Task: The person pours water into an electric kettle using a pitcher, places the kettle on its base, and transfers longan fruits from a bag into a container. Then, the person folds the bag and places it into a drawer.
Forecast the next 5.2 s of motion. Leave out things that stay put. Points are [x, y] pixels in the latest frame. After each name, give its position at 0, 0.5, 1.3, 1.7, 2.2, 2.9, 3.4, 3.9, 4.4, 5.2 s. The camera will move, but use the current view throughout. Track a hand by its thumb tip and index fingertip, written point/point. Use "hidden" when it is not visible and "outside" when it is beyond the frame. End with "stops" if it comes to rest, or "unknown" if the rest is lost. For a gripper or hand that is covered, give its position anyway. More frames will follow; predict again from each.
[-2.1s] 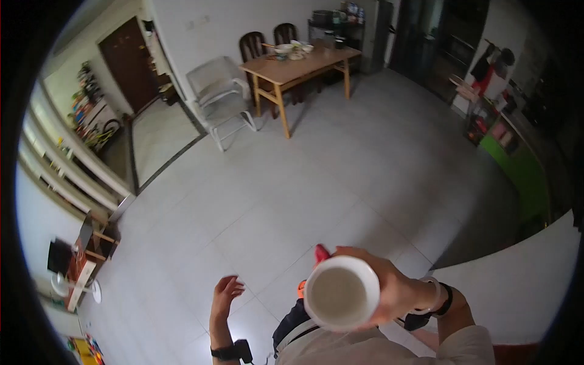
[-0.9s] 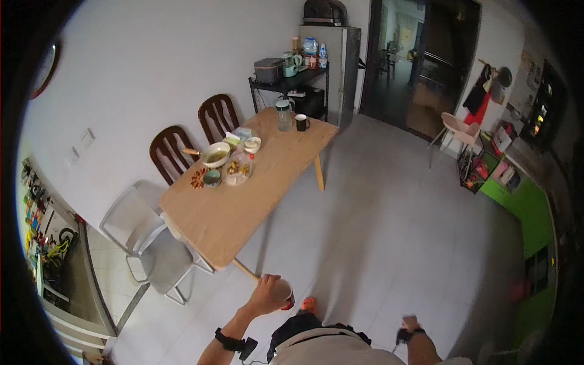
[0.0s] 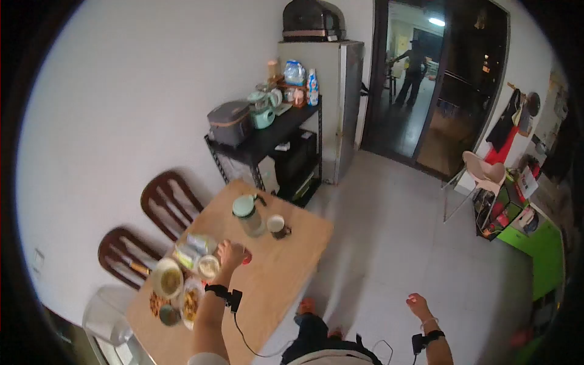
red mug with white interior: [242, 255] [230, 241] [226, 236] stops
glass pitcher with green flip lid: [248, 216] [248, 216] [248, 216] [240, 217] [245, 221] [241, 207] [233, 214] [234, 241] [232, 236] [231, 236]
left hand: [247, 253]/[240, 247] [235, 239]/[221, 228] [259, 195]/[259, 204] [244, 200]/[248, 204] [248, 208]/[249, 208] [237, 197]/[244, 198] [208, 195]/[217, 204] [212, 221]/[213, 236] [211, 215]/[212, 229] [211, 215]/[211, 228]
right hand: [407, 301]/[409, 298] [401, 332]/[404, 334] [429, 236]/[430, 237] [380, 156]/[379, 157] [297, 105]/[295, 103] [264, 98]/[264, 101] stops

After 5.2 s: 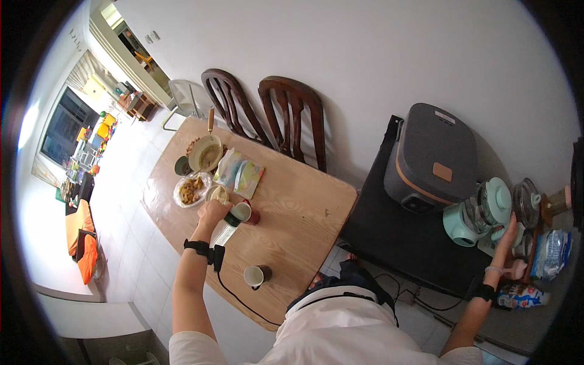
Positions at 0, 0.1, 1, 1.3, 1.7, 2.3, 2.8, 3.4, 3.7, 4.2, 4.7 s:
glass pitcher with green flip lid: [225, 228] [226, 228] [224, 230] [225, 231] [227, 232] [228, 232] [223, 237] [260, 230] [270, 234] [266, 243] [264, 246]
glass kettle with mint handle: [485, 207] [485, 207] [485, 207] [485, 207] [485, 207] [485, 207] [486, 207] [514, 212] [491, 242] [331, 276] [286, 258]
round mint kettle lid: [498, 201] [498, 201] [498, 201] [498, 201] [498, 201] [498, 201] [496, 201] [537, 208] [523, 241] [334, 280] [266, 250]
left hand: [230, 202]/[219, 205] [230, 202]/[219, 205] [227, 204]/[215, 207] [226, 205]/[215, 207] [228, 205]/[217, 207] [230, 204]/[218, 207] [211, 213]/[206, 231] [231, 232]/[237, 239] [249, 238]/[254, 243] [248, 250]/[253, 250] [246, 250]/[254, 248]
right hand: [513, 213]/[508, 210] [514, 213]/[509, 209] [513, 212]/[507, 209] [516, 211]/[509, 208] [514, 212]/[507, 213] [512, 213]/[507, 210] [514, 212]/[510, 209] [550, 228]/[546, 219] [545, 250]/[540, 234] [391, 265]/[398, 264] [305, 240]/[319, 252]

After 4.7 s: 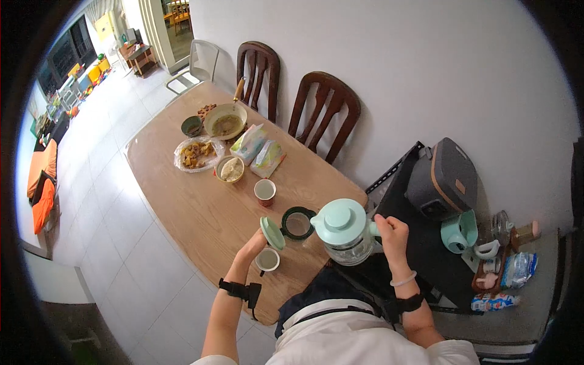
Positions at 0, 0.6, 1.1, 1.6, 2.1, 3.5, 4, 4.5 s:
glass kettle with mint handle: [346, 235] [335, 231] [336, 226] [335, 228] [330, 228] [318, 228] [330, 224] [332, 226]
round mint kettle lid: [340, 221] [314, 218] [306, 219] [303, 218] [298, 220] [286, 225] [295, 218] [296, 216]
right hand: [378, 215]/[381, 229] [333, 213]/[359, 216] [316, 215]/[342, 205] [307, 212]/[331, 203] [300, 211]/[316, 201] [288, 215]/[298, 201] [298, 207]/[315, 195] [300, 207]/[320, 195]

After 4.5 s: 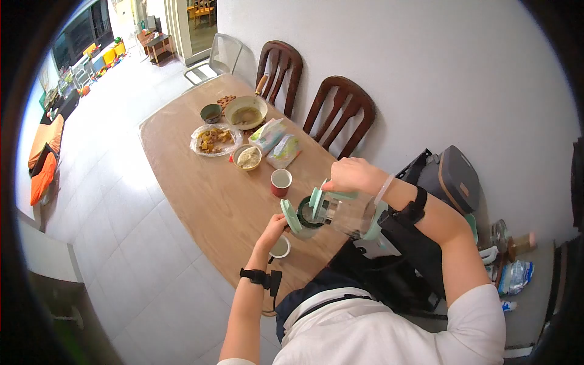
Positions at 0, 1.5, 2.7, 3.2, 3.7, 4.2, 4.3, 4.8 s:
glass kettle with mint handle: [349, 213] [360, 226] outside hidden hidden hidden hidden hidden
round mint kettle lid: [318, 200] [341, 206] outside hidden hidden hidden hidden hidden
left hand: [291, 213]/[294, 221] [300, 235]/[288, 223] outside unknown
right hand: [325, 188]/[343, 180] [366, 201]/[382, 202] outside unknown

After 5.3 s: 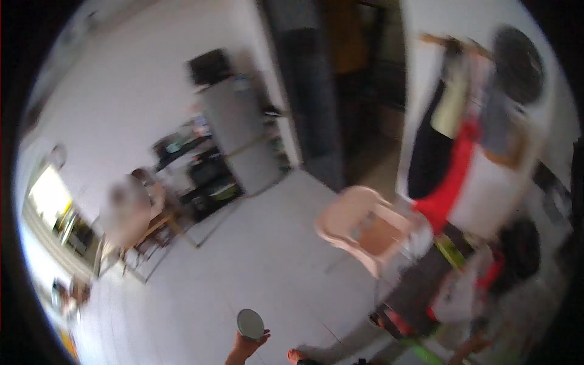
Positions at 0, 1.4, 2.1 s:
round mint kettle lid: [250, 325] [124, 249] [112, 218]
left hand: [258, 330]/[260, 322] [127, 249]/[130, 252] [92, 220]/[94, 226]
right hand: [460, 329]/[472, 322] [124, 239]/[126, 243] [114, 214]/[114, 215]

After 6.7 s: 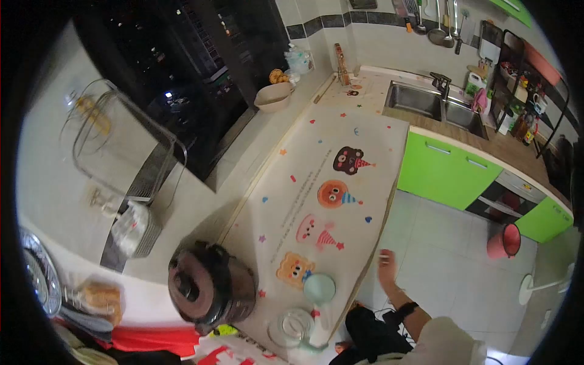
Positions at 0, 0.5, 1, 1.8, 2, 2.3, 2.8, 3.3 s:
navy water filter pitcher: hidden hidden [376, 272] [398, 306] [370, 317] [334, 336] [312, 346] [305, 346]

